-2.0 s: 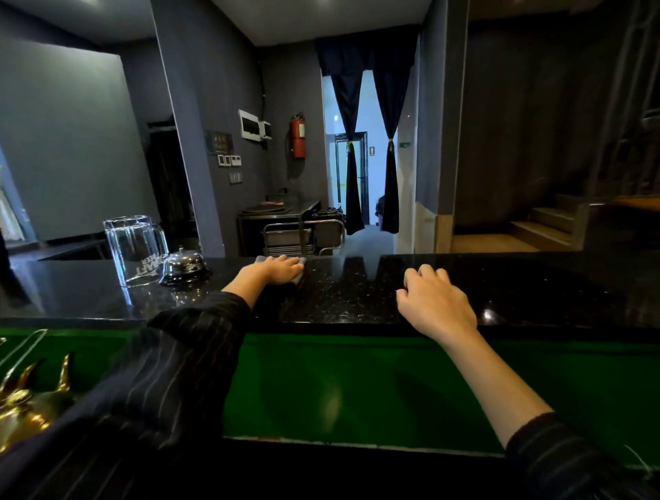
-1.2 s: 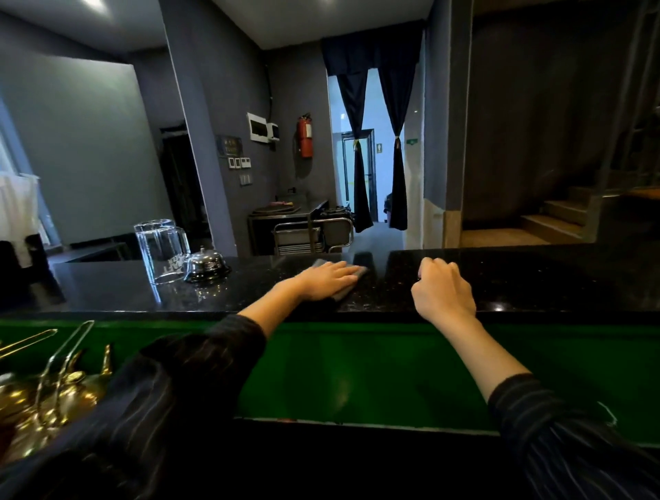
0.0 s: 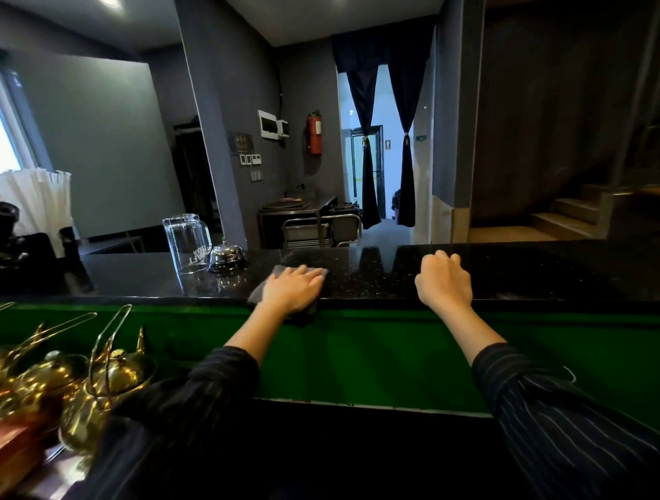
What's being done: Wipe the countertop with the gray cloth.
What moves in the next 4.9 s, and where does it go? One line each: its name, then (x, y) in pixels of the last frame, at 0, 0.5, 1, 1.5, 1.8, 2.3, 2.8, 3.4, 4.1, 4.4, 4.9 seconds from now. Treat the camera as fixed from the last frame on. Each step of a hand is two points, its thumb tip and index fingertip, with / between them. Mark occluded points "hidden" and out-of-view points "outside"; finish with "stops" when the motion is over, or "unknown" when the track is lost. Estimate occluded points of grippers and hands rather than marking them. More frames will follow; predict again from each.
gray cloth: (289, 289) (356, 290) (449, 288) (391, 278) (446, 261) (441, 278) (392, 251) (548, 271) (591, 289) (535, 271) (617, 270)
left hand: (318, 276)/(324, 268) (391, 277)/(395, 269) (494, 277)/(486, 271) (428, 268)/(415, 262) (478, 259)/(468, 251) (464, 277)/(457, 265) (426, 247)/(397, 243) (577, 278)/(561, 259) (632, 285)/(608, 270) (563, 268)/(537, 258) (649, 284)/(644, 263)
right hand: (427, 270)/(429, 272) (473, 263)/(457, 254) (536, 275)/(542, 274) (603, 270)/(603, 275) (593, 273)/(594, 273) (605, 274)/(595, 267) (594, 269)/(577, 271) (609, 279)/(612, 280) outside/(656, 276) outside outside

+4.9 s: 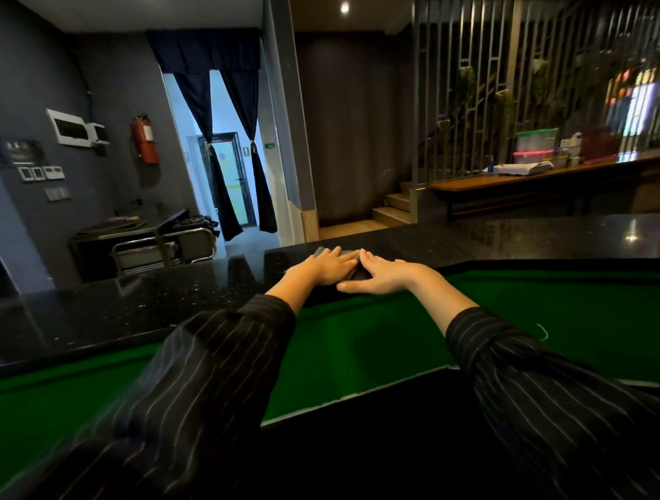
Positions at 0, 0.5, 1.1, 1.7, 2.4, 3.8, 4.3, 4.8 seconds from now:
gray cloth: (332, 264) (258, 276) (302, 254) (223, 282) (72, 307) (35, 326) (30, 329) (149, 299)
left hand: (348, 272)/(352, 254) (274, 268)/(285, 257) (322, 252)/(321, 244) (254, 269)/(256, 260) (111, 292)/(117, 283) (70, 310)/(83, 297) (71, 316)/(87, 302) (183, 286)/(190, 277)
right hand: (339, 284)/(360, 250) (324, 261)/(325, 252) (320, 259)/(323, 251) (322, 259)/(326, 251) (245, 278)/(256, 270) (62, 323)/(81, 316) (67, 323)/(82, 311) (312, 268)/(324, 260)

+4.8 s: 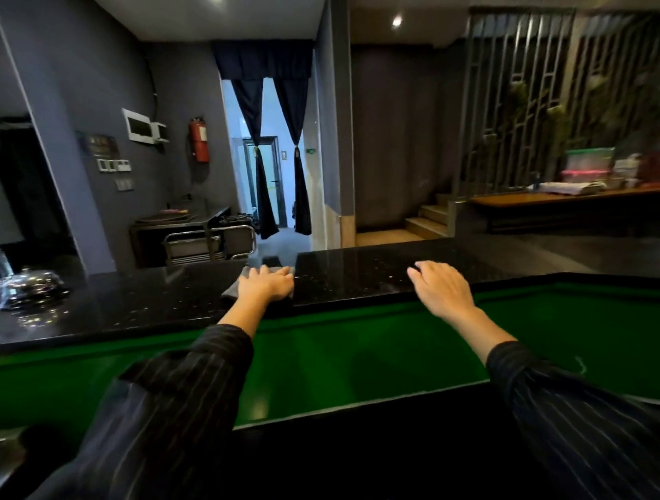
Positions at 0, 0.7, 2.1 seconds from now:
gray cloth: (258, 282) (385, 287) outside
left hand: (289, 273)/(288, 267) (429, 307)/(415, 264) outside
right hand: (411, 266)/(416, 260) (418, 256)/(423, 240) (23, 312)/(50, 281)

